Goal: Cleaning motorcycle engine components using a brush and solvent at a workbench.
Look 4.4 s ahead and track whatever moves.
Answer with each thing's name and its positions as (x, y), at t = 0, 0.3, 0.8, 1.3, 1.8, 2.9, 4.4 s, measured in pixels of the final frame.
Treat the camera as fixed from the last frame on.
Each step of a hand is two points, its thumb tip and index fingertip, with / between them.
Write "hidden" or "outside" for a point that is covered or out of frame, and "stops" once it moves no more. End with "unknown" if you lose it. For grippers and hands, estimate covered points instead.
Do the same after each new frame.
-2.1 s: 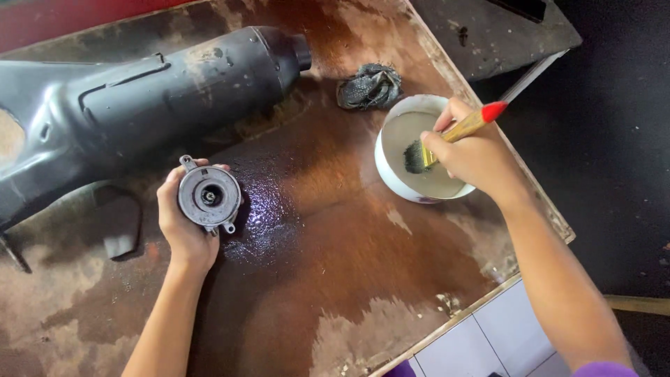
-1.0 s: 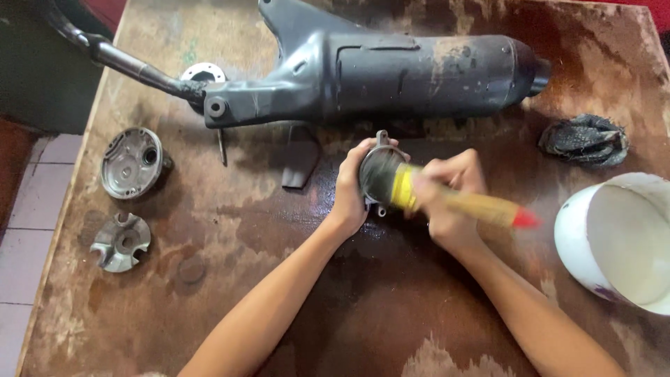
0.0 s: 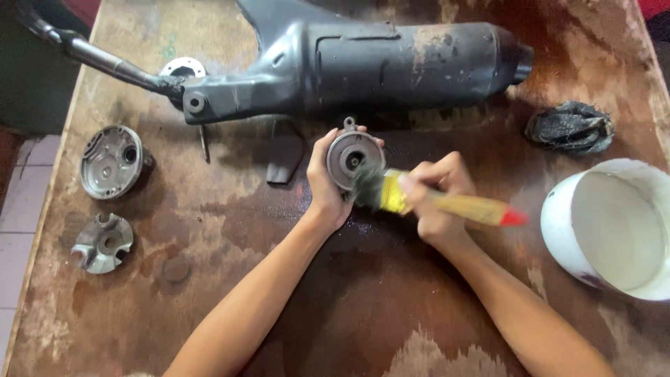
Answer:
round metal engine housing with mounting tabs: (354, 161) (359, 165) (358, 162) (363, 172) (368, 174) (363, 170) (358, 169)
wooden paintbrush with yellow ferrule and red tip: (433, 201) (442, 184) (438, 190) (427, 202) (429, 205) (433, 206) (440, 207)
left hand: (330, 129)/(366, 130) (335, 133)/(369, 134) (333, 131)/(369, 133) (342, 138)/(372, 139) (347, 138)/(376, 142) (340, 138)/(374, 139) (335, 137)/(372, 140)
right hand: (402, 183)/(418, 178) (410, 170)/(429, 172) (402, 175)/(419, 176) (400, 178)/(420, 171) (407, 174)/(426, 169) (410, 180)/(425, 181) (426, 168)/(437, 172)

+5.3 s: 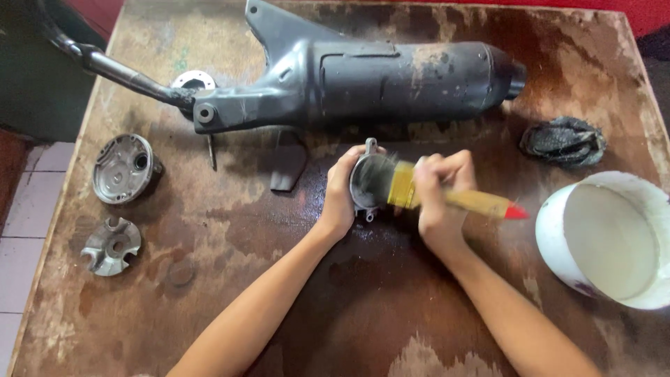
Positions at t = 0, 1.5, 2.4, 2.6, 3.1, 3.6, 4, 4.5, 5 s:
round metal engine housing with mounting tabs: (372, 180) (366, 179) (356, 176) (355, 174) (362, 176) (367, 178) stops
wooden paintbrush with yellow ferrule and red tip: (440, 195) (440, 194) (437, 213) (439, 199) (447, 190) (437, 192) (425, 209) (437, 196) (441, 192)
left hand: (351, 151)/(380, 152) (339, 150)/(371, 150) (331, 145)/(367, 148) (328, 145)/(365, 148) (335, 147)/(369, 150) (341, 149)/(372, 151) (343, 150)/(374, 153) stops
right hand: (414, 179)/(427, 185) (425, 173)/(423, 170) (423, 181)/(426, 185) (428, 171)/(429, 169) (427, 169)/(428, 168) (401, 179)/(416, 186) (415, 173)/(431, 178) (422, 160)/(436, 166) (420, 167)/(433, 174)

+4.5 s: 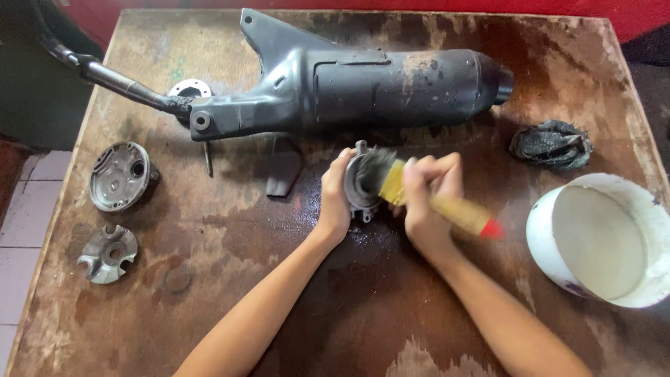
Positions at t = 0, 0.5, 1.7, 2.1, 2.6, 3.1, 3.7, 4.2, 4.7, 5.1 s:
wooden paintbrush with yellow ferrule and red tip: (429, 198) (434, 194) (418, 220) (430, 200) (443, 196) (433, 207) (437, 197) (417, 222) (418, 217) (436, 199)
left hand: (342, 156)/(369, 156) (341, 156)/(371, 160) (331, 151)/(363, 154) (344, 157)/(372, 161) (349, 160)/(370, 143) (343, 151)/(364, 144) (350, 154)/(365, 159) (346, 156)/(362, 158) (332, 151)/(349, 150) (333, 152)/(350, 153)
right hand: (415, 162)/(428, 168) (413, 169)/(425, 176) (389, 197)/(404, 199) (413, 171)/(425, 174) (420, 172)/(434, 175) (405, 188)/(424, 188) (408, 173)/(425, 175) (395, 194)/(415, 189) (402, 181)/(419, 182) (406, 179)/(423, 182)

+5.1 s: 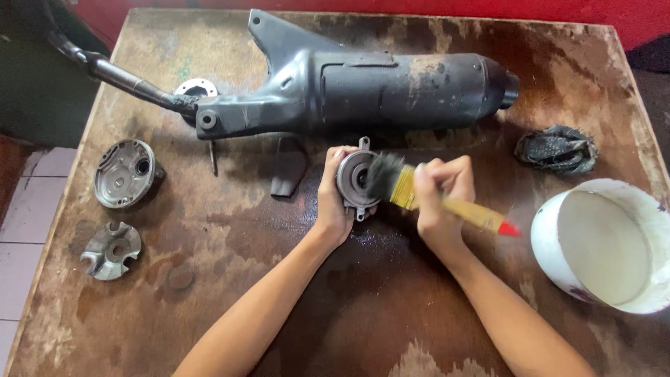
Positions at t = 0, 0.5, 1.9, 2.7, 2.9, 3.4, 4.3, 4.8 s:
wooden paintbrush with yellow ferrule and red tip: (440, 201) (415, 223) (435, 207) (430, 216) (438, 211) (438, 205) (439, 209) (430, 212)
right hand: (410, 181)/(426, 184) (383, 206)/(401, 204) (410, 187)/(423, 192) (402, 191)/(418, 193) (425, 172)/(435, 183) (424, 175)/(434, 179) (428, 176)/(439, 177) (405, 187)/(417, 193)

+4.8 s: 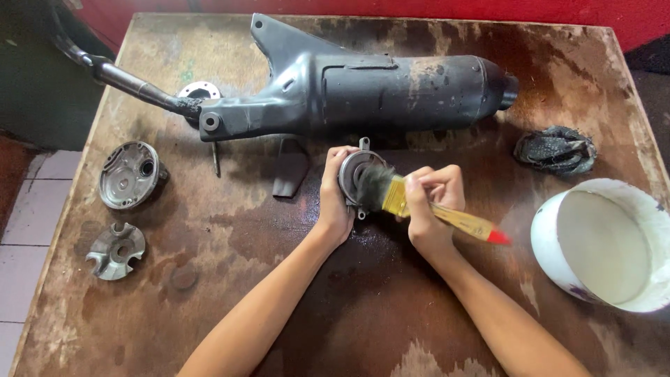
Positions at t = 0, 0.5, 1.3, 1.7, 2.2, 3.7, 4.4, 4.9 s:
wooden paintbrush with yellow ferrule and red tip: (429, 209) (440, 204) (422, 223) (439, 195) (428, 204) (444, 209) (452, 188) (447, 202)
left hand: (339, 153)/(353, 153) (349, 156)/(364, 159) (351, 157)/(365, 159) (351, 156)/(366, 160) (350, 154)/(364, 156) (339, 153)/(353, 156) stops
right hand: (405, 184)/(417, 190) (415, 188)/(428, 188) (395, 200)/(399, 195) (419, 174)/(422, 177) (397, 192)/(407, 186) (427, 178)/(443, 183) (433, 167)/(443, 173) (417, 186)/(431, 189)

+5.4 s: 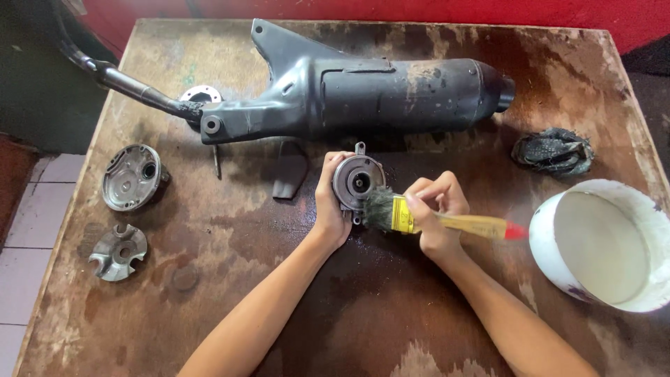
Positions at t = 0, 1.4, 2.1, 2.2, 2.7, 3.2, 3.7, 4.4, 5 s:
wooden paintbrush with yellow ferrule and red tip: (437, 220) (436, 224) (668, 224) outside (415, 209) (415, 208) (424, 214) (436, 199) (424, 212)
right hand: (417, 191)/(431, 194) (408, 201)/(421, 201) (621, 207)/(631, 214) (644, 179)/(662, 198) (396, 175)/(410, 177) (399, 184)/(413, 183) (405, 187)/(416, 187) (413, 175)/(423, 178) (409, 183)/(422, 183)

